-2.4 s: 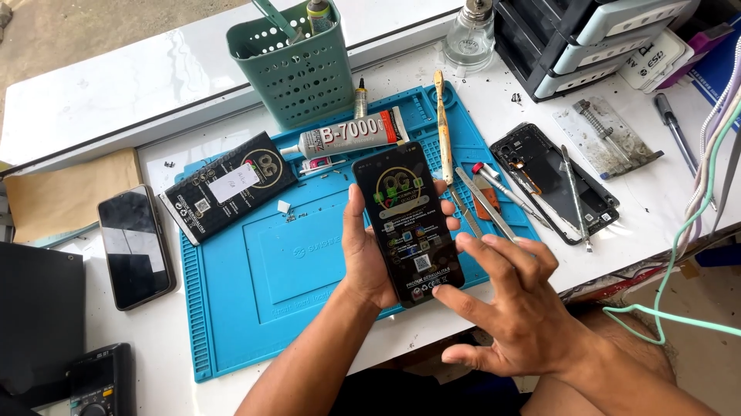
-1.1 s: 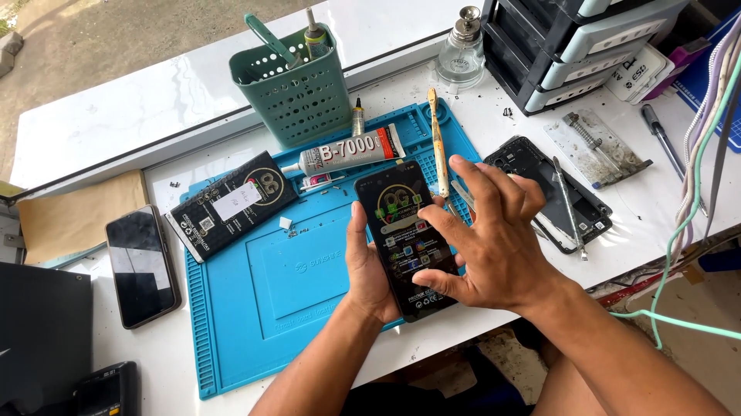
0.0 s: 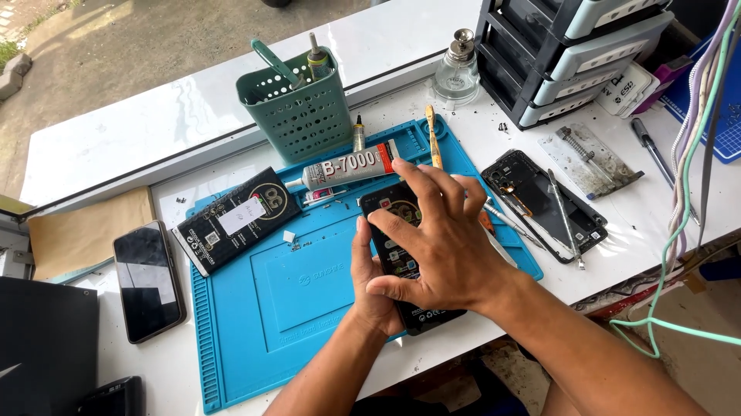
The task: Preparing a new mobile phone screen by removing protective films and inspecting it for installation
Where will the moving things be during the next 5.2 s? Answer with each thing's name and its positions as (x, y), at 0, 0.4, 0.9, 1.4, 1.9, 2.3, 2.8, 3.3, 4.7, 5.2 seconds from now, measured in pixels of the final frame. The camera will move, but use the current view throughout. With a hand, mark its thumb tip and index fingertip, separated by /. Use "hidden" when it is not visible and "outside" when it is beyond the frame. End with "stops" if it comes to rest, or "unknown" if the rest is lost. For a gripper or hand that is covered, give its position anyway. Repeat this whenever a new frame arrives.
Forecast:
black phone with printed screen film: (405, 257) (411, 260) (419, 261) (418, 261) (415, 259) (415, 260) (413, 262) (421, 264) (408, 254) (406, 254)
left hand: (361, 217)/(424, 217) (366, 216)/(432, 216) (366, 221)/(443, 231) (366, 219)/(446, 230) (361, 219)/(437, 219) (364, 218)/(433, 219) (365, 219)/(435, 217) (371, 220)/(443, 227) (352, 219)/(438, 215) (351, 219)/(438, 212)
right hand: (372, 291)/(377, 218) (377, 289)/(379, 219) (399, 267)/(403, 195) (421, 267)/(429, 199) (428, 292)/(435, 222) (399, 282)/(405, 209) (386, 293)/(385, 222) (403, 263)/(406, 194) (449, 336)/(447, 268) (455, 357)/(451, 287)

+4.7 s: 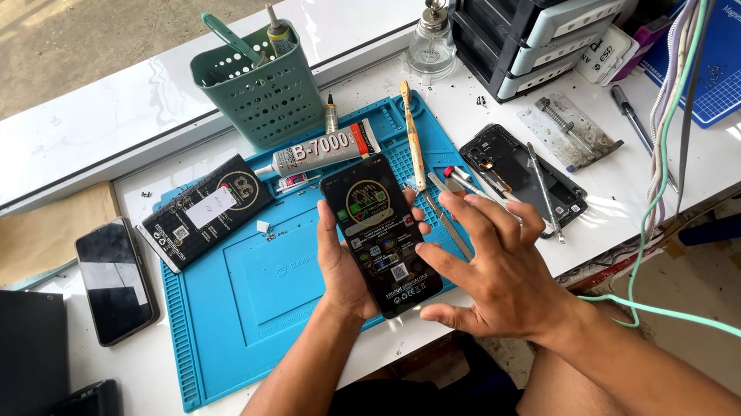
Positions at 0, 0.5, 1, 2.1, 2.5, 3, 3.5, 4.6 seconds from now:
black phone with printed screen film: (381, 237) (379, 237) (380, 236) (379, 233) (382, 233) (382, 234) (387, 227) (379, 217)
left hand: (320, 203)/(411, 194) (319, 203)/(410, 192) (320, 201)/(413, 192) (321, 201)/(413, 191) (320, 201)/(414, 195) (319, 199)/(407, 193) (321, 199)/(387, 196) (424, 230)/(369, 184)
right hand: (423, 320)/(422, 249) (431, 340)/(427, 268) (436, 337)/(440, 269) (434, 289)/(447, 234) (439, 276)/(437, 234) (432, 265)/(398, 253) (429, 255)/(398, 235) (412, 268)/(386, 244)

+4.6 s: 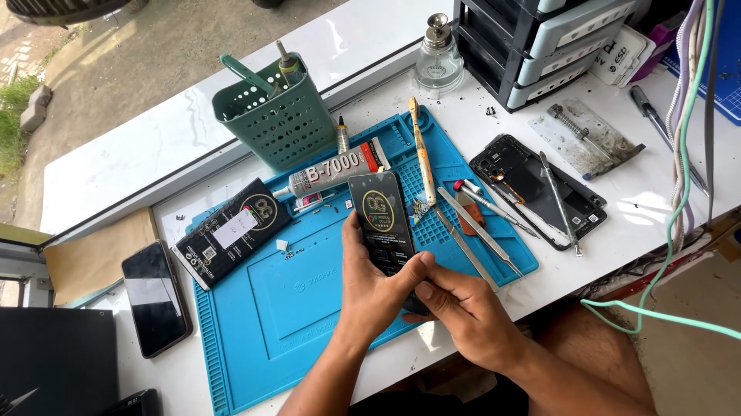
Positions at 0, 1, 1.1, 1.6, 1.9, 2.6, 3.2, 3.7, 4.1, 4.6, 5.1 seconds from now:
black phone with printed screen film: (387, 237) (414, 253) (414, 253) (415, 253) (413, 252) (415, 251) (400, 243) (397, 234) (381, 276) (367, 289) (364, 298)
left hand: (428, 251)/(378, 204) (446, 278)/(403, 211) (447, 278)/(404, 212) (448, 279)/(401, 208) (448, 276)/(401, 210) (448, 279)/(394, 206) (437, 265)/(379, 205) (385, 238)/(371, 210) (358, 287)/(361, 271) (344, 359)/(350, 325) (332, 356)/(301, 275)
right hand: (420, 287)/(396, 262) (446, 260)/(438, 272) (446, 260)/(438, 271) (447, 261)/(439, 272) (448, 259)/(438, 267) (451, 259)/(444, 270) (453, 262)/(433, 250) (436, 265)/(428, 236) (404, 292)/(401, 245) (403, 327)/(373, 259) (405, 320)/(357, 273)

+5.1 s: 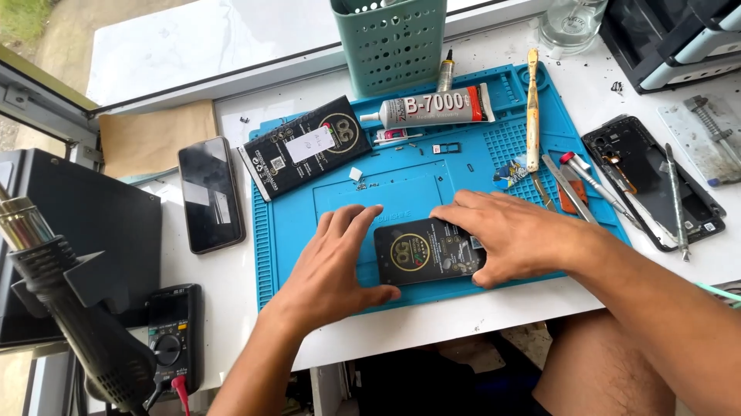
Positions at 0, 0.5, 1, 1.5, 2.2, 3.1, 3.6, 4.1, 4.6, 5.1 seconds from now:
black phone with printed screen film: (433, 250) (429, 247) (429, 246) (433, 246) (449, 243) stops
plastic drawer with pale blue front: (718, 35) (718, 35) (718, 35) (718, 35) (718, 35) outside stops
green and pink wipe packet: hidden hidden hidden hidden hidden hidden hidden outside (533, 202) (488, 243)
left hand: (397, 297)/(380, 209) (396, 292)/(389, 222) (398, 296)/(388, 221) (395, 287)/(377, 218) (365, 247)/(365, 241) (359, 243)/(357, 243) (358, 239)/(355, 244) (358, 231)/(352, 244) (530, 225)/(513, 191) (507, 240)/(509, 236)
right hand: (479, 280)/(433, 222) (460, 288)/(432, 226) (454, 280)/(435, 211) (457, 284)/(444, 208) (651, 149)/(657, 120) outside outside outside (539, 233)/(543, 224) (521, 234)/(512, 225)

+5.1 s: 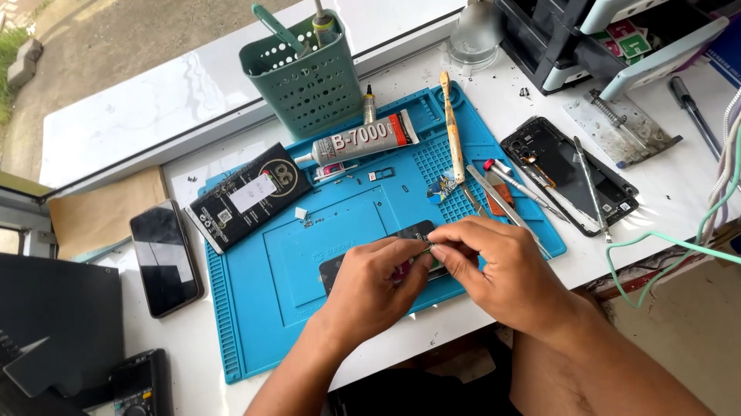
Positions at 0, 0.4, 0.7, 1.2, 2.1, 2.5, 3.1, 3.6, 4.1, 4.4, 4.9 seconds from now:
green and pink wipe packet: (411, 263) (408, 272) (408, 258) (394, 260) (352, 237) (364, 237) (374, 235) (377, 230) (402, 241) (413, 255) (396, 246)
left hand: (428, 258)/(432, 253) (412, 260)/(410, 277) (401, 254)/(400, 271) (390, 242)/(391, 252) (356, 233)/(366, 236) (372, 233)/(371, 224) (371, 234)/(360, 229) (374, 232)/(372, 226) (401, 246)/(392, 238) (415, 257)/(404, 251) (406, 247)/(404, 237)
right hand: (436, 251)/(430, 243) (424, 253)/(433, 270) (417, 245)/(420, 264) (396, 234)/(415, 254) (434, 208)/(434, 228) (425, 236)/(427, 245) (633, 323)/(631, 321) (679, 283)/(661, 283) (613, 358)/(622, 365) (485, 295)/(467, 256) (416, 238)/(408, 241)

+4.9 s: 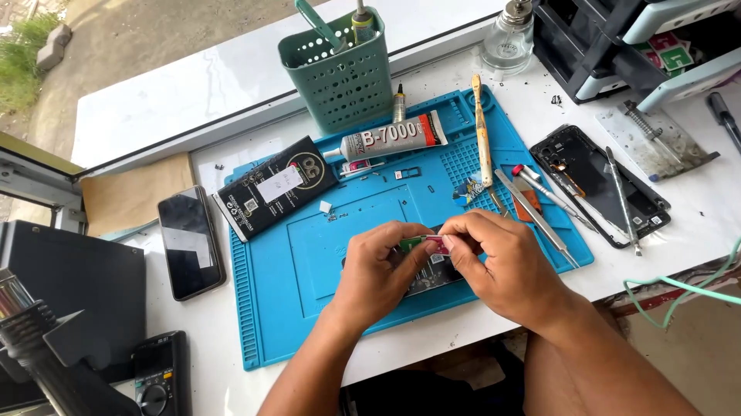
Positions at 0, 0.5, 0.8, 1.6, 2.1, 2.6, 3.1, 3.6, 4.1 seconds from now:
green and pink wipe packet: (424, 244) (429, 252) (394, 249) (408, 233) (403, 232) (411, 244) (435, 253) (450, 265) (455, 261)
left hand: (434, 246)/(432, 236) (433, 252)/(441, 255) (412, 243)/(407, 246) (413, 238)/(411, 225) (410, 238)/(390, 223) (417, 250)/(421, 254) (420, 251)/(437, 224) (445, 252)/(453, 235) (447, 258)/(458, 238)
right hand: (446, 237)/(436, 239) (445, 243)/(440, 258) (451, 237)/(451, 252) (679, 392)/(670, 389) (677, 297)/(687, 281) (643, 379)/(641, 388) (519, 318)/(501, 320) (451, 279)/(451, 284) (455, 273)/(460, 286)

